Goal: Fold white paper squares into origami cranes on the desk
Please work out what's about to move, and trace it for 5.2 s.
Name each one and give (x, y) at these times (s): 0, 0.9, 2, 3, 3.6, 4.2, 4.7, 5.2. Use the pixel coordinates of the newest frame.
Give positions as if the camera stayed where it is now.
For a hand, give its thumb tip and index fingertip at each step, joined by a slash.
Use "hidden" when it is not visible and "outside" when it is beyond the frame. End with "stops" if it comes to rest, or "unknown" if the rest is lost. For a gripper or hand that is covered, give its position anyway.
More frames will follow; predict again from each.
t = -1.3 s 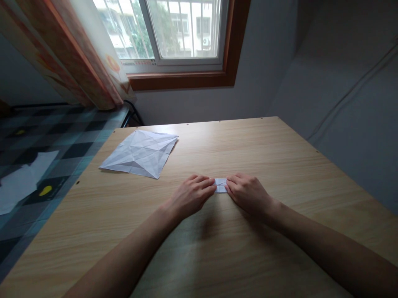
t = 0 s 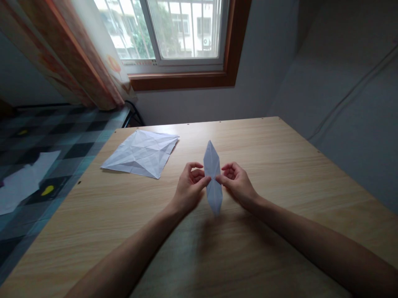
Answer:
white origami paper crane: (213, 178) (212, 178) (206, 172) (205, 174) (210, 183) (212, 185) (214, 181) (211, 179)
left hand: (213, 178)/(201, 169) (213, 179)/(206, 181) (204, 171)/(210, 177) (213, 181)/(214, 176) (216, 181)/(212, 179) (211, 177)/(203, 181) (208, 187)/(212, 176) (213, 181)/(208, 181)
right hand: (216, 178)/(222, 171) (214, 179)/(221, 171) (215, 184)/(208, 175) (217, 180)/(212, 179) (213, 177)/(216, 180) (215, 178)/(221, 171) (222, 177)/(217, 173) (216, 181)/(217, 177)

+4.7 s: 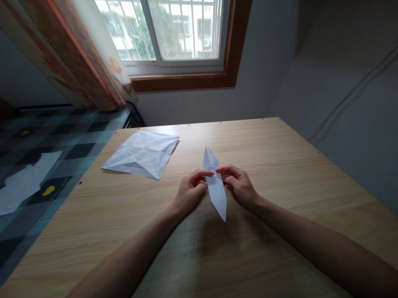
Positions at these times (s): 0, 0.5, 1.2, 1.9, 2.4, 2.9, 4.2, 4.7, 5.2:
white origami paper crane: (215, 182) (212, 180) (213, 178) (211, 182) (213, 167) (212, 169) (214, 170) (213, 174) (212, 187)
left hand: (209, 187)/(213, 177) (214, 181)/(209, 182) (211, 178)/(209, 176) (207, 176)/(205, 174) (209, 184)/(213, 176) (211, 180)/(207, 180) (212, 179)/(208, 178) (214, 183)/(212, 183) (214, 185)/(212, 188)
right hand: (223, 177)/(217, 174) (216, 181)/(217, 178) (216, 180)/(220, 174) (216, 184)/(214, 176) (216, 181)/(217, 178) (215, 181)/(217, 172) (214, 184)/(221, 176) (215, 184)/(219, 176) (221, 184)/(223, 173)

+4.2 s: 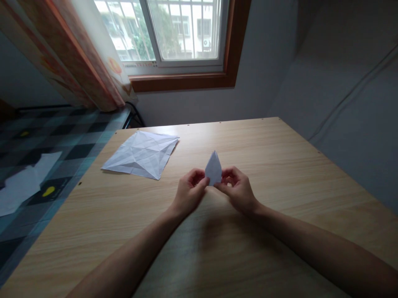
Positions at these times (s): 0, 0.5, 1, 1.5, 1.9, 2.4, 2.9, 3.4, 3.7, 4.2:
white origami paper crane: (213, 170) (212, 174) (211, 187) (213, 193) (211, 192) (209, 191) (209, 191) (212, 187) (215, 178) (213, 183)
left hand: (211, 180)/(208, 179) (214, 183)/(212, 183) (214, 185)/(212, 188) (217, 189)/(213, 195) (216, 185)/(213, 191) (216, 184)/(214, 188) (217, 186)/(214, 186) (214, 182)/(210, 180) (220, 189)/(209, 189) (221, 194)/(213, 195)
right hand: (214, 184)/(220, 177) (214, 184)/(219, 176) (220, 184)/(222, 174) (223, 185)/(224, 183) (222, 181)/(220, 184) (219, 186)/(219, 189) (216, 179)/(219, 184) (216, 179)/(220, 181) (219, 181)/(223, 181) (216, 197)/(220, 191)

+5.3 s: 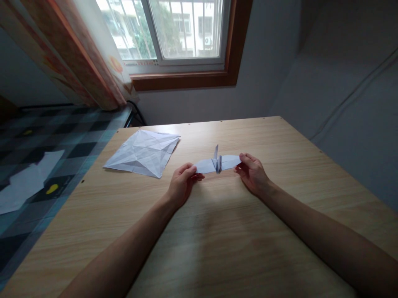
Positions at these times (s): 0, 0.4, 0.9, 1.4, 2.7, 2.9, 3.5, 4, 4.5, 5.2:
white origami paper crane: (218, 164) (220, 162) (222, 162) (255, 139) (262, 132) stops
creased white paper square: (144, 152) (144, 152) (144, 152) (144, 152) (148, 148) (171, 141) (231, 182) (231, 182) (230, 181) (252, 136)
left hand: (198, 168)/(195, 173) (196, 167)/(193, 172) (198, 167)/(194, 174) (200, 168)/(198, 174) (156, 159)/(154, 161) (169, 158)/(169, 161) (218, 203)/(222, 184) (215, 201)/(211, 173) (213, 200)/(209, 173) (198, 173)/(190, 158)
right hand: (239, 154)/(242, 161) (242, 152)/(246, 157) (243, 153)/(247, 157) (269, 142)/(274, 146) (267, 151)/(272, 150) (266, 151)/(270, 150) (223, 185)/(220, 165) (238, 176)/(240, 157) (245, 169)/(246, 152) (255, 157)/(259, 154)

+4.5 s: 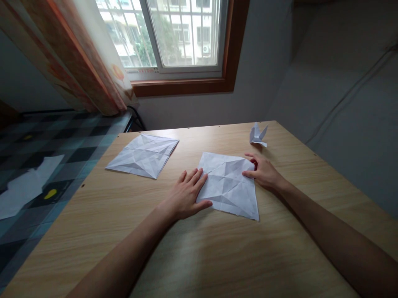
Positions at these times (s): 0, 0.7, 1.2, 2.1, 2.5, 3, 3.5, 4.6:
creased white paper square: (228, 184) (247, 141) (223, 185) (219, 173) (220, 178) (220, 179) (221, 180) (209, 178)
left hand: (212, 203)/(208, 176) (197, 176)/(189, 162) (193, 178)/(196, 158) (194, 177)/(189, 153) (211, 194)/(216, 181) (208, 189)/(202, 170) (195, 184)/(195, 170) (216, 202)/(212, 198)
right hand: (243, 172)/(244, 155) (251, 161)/(255, 158) (239, 189)/(241, 191) (237, 174)/(241, 166) (221, 182)/(217, 161) (221, 192)/(220, 170) (244, 187)/(240, 169) (223, 206)/(219, 205)

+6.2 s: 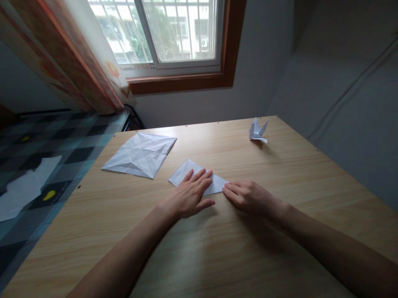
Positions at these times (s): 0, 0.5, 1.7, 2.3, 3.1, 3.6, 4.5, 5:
creased white paper square: (198, 177) (200, 171) (210, 184) (210, 179) (209, 180) (214, 174) stops
left hand: (215, 203)/(214, 182) (203, 182)/(204, 179) (197, 178)/(201, 169) (210, 194)/(203, 198) (214, 204)/(216, 180) (207, 186)/(210, 182) (196, 168)/(198, 175) unknown
right hand: (230, 194)/(227, 197) (235, 188)/(226, 181) (223, 197)/(216, 197) (225, 189)/(221, 182) (231, 190)/(225, 191) (238, 176)/(237, 161) (216, 170)/(218, 173) (208, 186)/(210, 172)

